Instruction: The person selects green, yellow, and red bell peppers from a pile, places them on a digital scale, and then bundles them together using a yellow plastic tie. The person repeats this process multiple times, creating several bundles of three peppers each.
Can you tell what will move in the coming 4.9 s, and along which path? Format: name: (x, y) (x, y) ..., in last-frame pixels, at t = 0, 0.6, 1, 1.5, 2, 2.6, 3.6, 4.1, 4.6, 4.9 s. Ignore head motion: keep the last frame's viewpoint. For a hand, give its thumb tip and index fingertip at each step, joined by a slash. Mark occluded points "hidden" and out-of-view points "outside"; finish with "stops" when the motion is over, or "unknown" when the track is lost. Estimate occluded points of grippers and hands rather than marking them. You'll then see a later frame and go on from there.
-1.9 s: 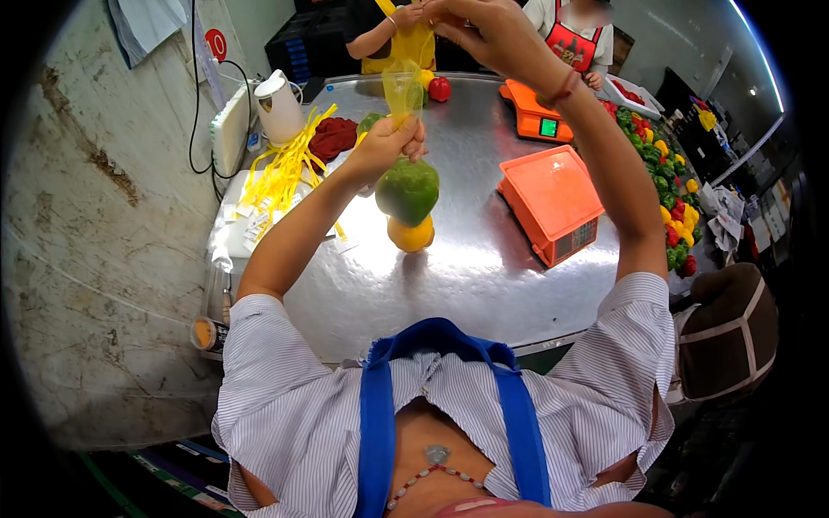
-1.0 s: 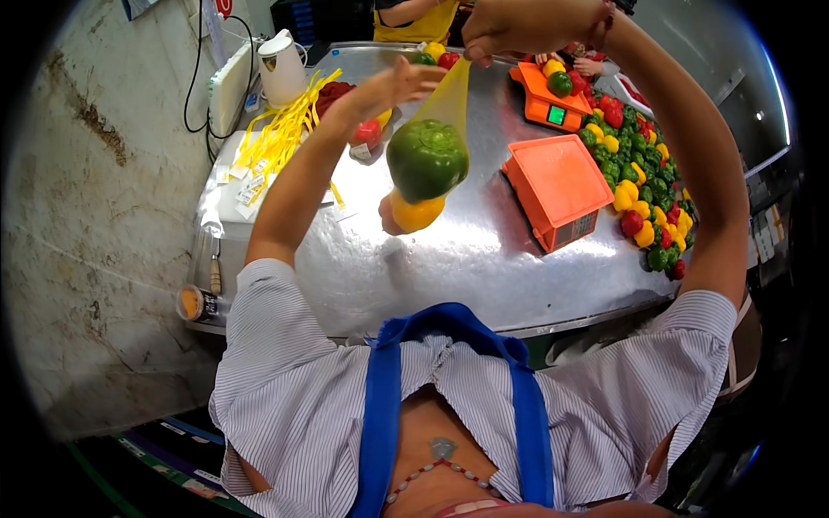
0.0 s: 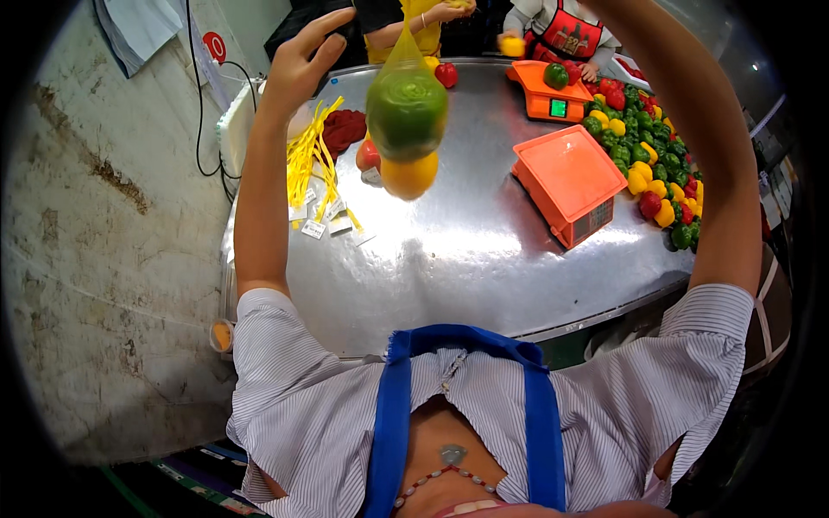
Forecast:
green, yellow and red peppers in a yellow net bag: (408, 140) (423, 173) (437, 163) (450, 181) (469, 165) (483, 186) (542, 181) (482, 217) (479, 219) (446, 225)
left hand: (344, 39)/(352, 18) (411, 93)/(475, 82) (451, 87)/(457, 82) (466, 92)/(459, 95) (479, 93)/(471, 90) (473, 122)/(467, 116) (503, 23)/(508, 28) (451, 56)/(458, 56) (434, 139)/(432, 142) (419, 172)/(425, 171)
right hand: outside outside outside (525, 35)/(530, 44) (541, 56)/(543, 75) (548, 114)/(537, 130) (467, 100)/(458, 110) (475, 103)/(473, 93) (473, 153)/(479, 152) (441, 190)/(443, 188)

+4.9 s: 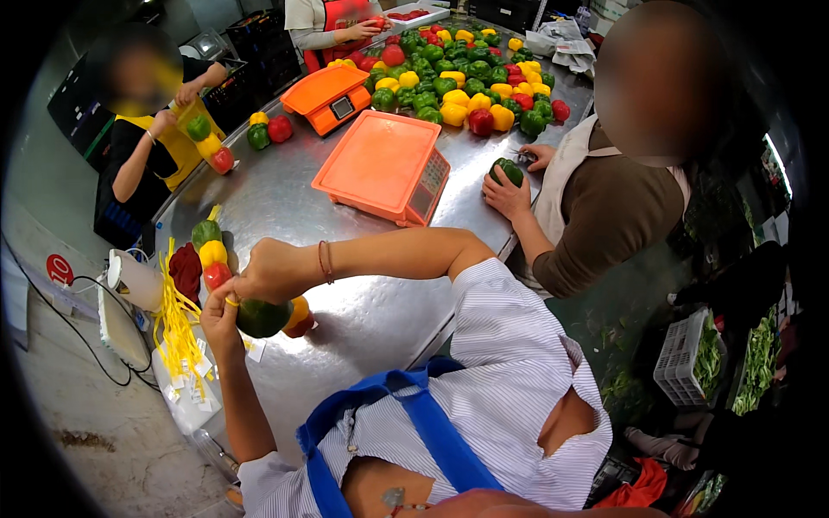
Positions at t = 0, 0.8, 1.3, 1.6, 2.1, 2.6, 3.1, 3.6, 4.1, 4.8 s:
green, yellow and red peppers in a yellow net bag: (281, 316) (270, 310) (264, 307) (263, 304) (276, 303) (289, 308) stops
left hand: (231, 292)/(235, 285) (235, 269)/(241, 269) (206, 267)/(211, 265) (207, 263)/(213, 258) (236, 263)/(238, 255) (255, 261)/(258, 259) (250, 259)/(250, 257) (258, 262)/(261, 264) (251, 255)/(257, 254) (253, 257)/(257, 259)
right hand: (253, 295)/(253, 293) (240, 259)/(235, 261) (220, 257)/(222, 269) (289, 319)/(277, 306) (237, 264)/(224, 257) (265, 270)/(269, 263) (259, 264)/(263, 256) stops

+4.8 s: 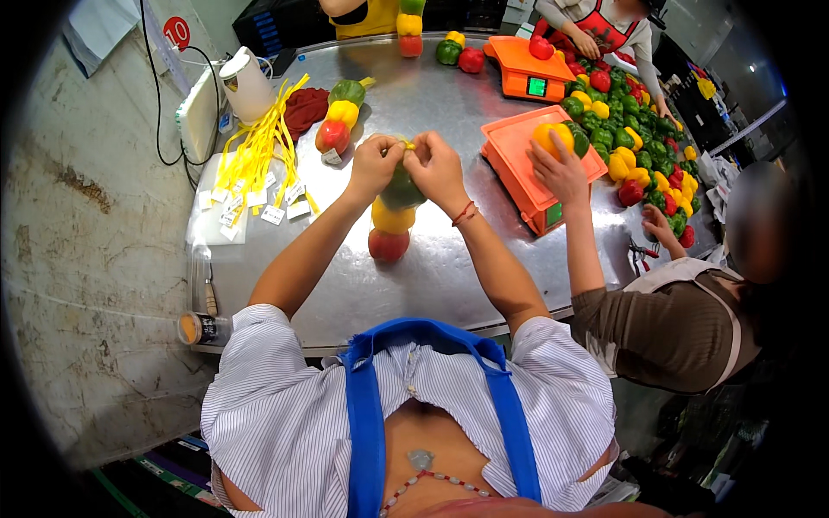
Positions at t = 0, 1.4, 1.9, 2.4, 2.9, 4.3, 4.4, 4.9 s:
green, yellow and red peppers in a yellow net bag: (394, 212) (391, 197) (391, 158) (378, 119) (374, 118) (381, 114) stops
left hand: (400, 145)/(400, 149) (390, 129)/(395, 129) (405, 175)/(371, 144) (387, 154)/(372, 127) (378, 149)/(366, 121) (518, 107)/(501, 81) (533, 110)/(521, 81) (557, 132)/(548, 107)
right hand: (410, 154)/(416, 149) (389, 78)/(388, 81) (391, 68)/(388, 73) (410, 81)/(421, 80) (383, 116)/(393, 104) (624, 196)/(630, 185) (576, 193)/(613, 177) (545, 184)/(590, 166)

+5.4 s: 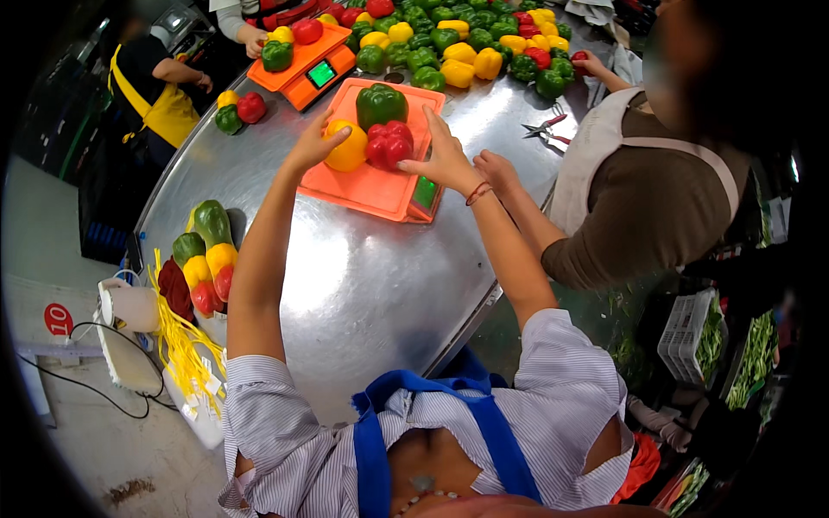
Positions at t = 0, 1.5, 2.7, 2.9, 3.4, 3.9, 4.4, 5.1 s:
red bell pepper: (389, 145) (389, 145) (391, 153) (391, 154) (383, 180) (392, 157) (392, 157) (387, 144)
red bell pepper with green stem: (536, 57) (536, 57) (536, 57) (536, 57) (536, 57) (536, 57) (536, 57) (513, 36)
left hand: (349, 129)/(332, 109) (346, 177)/(340, 135) (387, 192)/(393, 144) (389, 196)/(391, 151) (362, 206)/(357, 185) (380, 196)/(391, 152) (381, 194)/(390, 154) (386, 148)/(366, 128)
right hand: (404, 168)/(428, 108) (453, 68)/(443, 55) (532, 52)/(543, 50) (529, 43)/(537, 35) (526, 49)/(533, 29) (530, 51)/(538, 35) (530, 61)/(540, 59) (528, 28)/(506, 30)

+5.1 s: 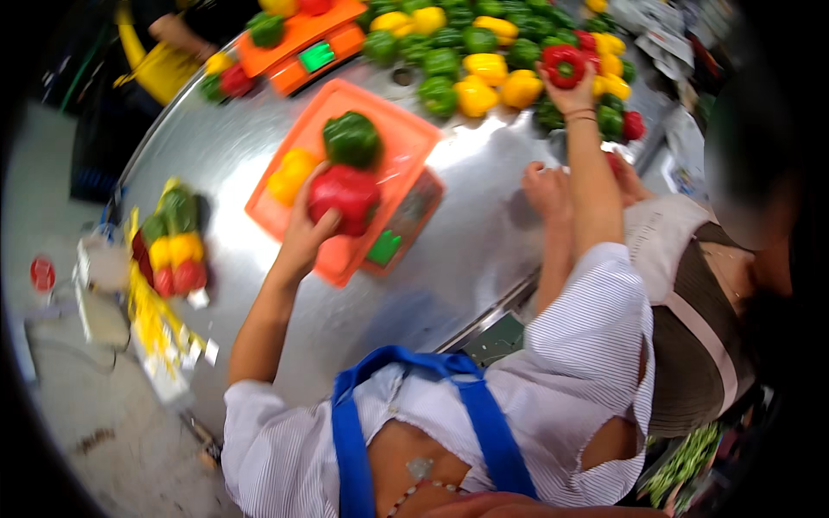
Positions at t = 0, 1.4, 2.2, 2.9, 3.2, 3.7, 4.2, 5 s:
red bell pepper: (343, 199) (355, 216) (212, 394) (352, 378) (397, 372) (296, 337) (245, 346) (515, 242)
red bell pepper with green stem: (563, 65) (537, 116) stops
left hand: (338, 211)/(327, 167) (352, 227)/(352, 185) (236, 379)/(192, 341) (370, 369)/(358, 335) (398, 371)/(396, 334) (303, 316)/(265, 272) (240, 340)/(200, 299) (305, 313)/(306, 305)
right hand: (587, 60)/(559, 52) (415, 203)/(423, 192) (375, 204)/(325, 198) (380, 368)/(374, 321) (403, 376)/(403, 320) (398, 348)/(392, 302) (292, 206)/(279, 186) (397, 237)/(387, 236)

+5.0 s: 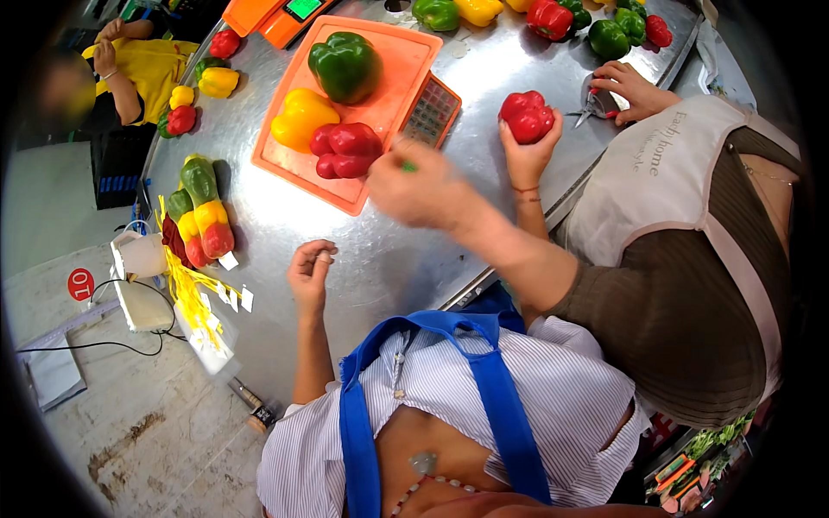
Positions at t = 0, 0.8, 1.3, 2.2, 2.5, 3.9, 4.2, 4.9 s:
yellow bell pepper: (303, 120) (303, 120) (303, 120) (305, 113) (299, 118) (300, 122) (292, 122) (229, 178)
red bell pepper: (526, 117) (545, 50) stops
yellow bell pepper: (478, 9) (478, 9) (478, 9) (478, 9) (478, 9) outside (434, 35) (330, 138)
left hand: (327, 254)/(327, 245) (303, 203)/(293, 186) (267, 182)/(260, 171) (324, 129)/(291, 101) (325, 141)/(291, 109) (324, 132)/(290, 105) (317, 123)/(282, 101) (240, 176)/(217, 161)
right hand: (413, 157)/(399, 155) (548, 95)/(546, 81) (417, 223)/(418, 195) outside outside outside (439, 49)/(439, 13) (527, 72)/(559, 54)

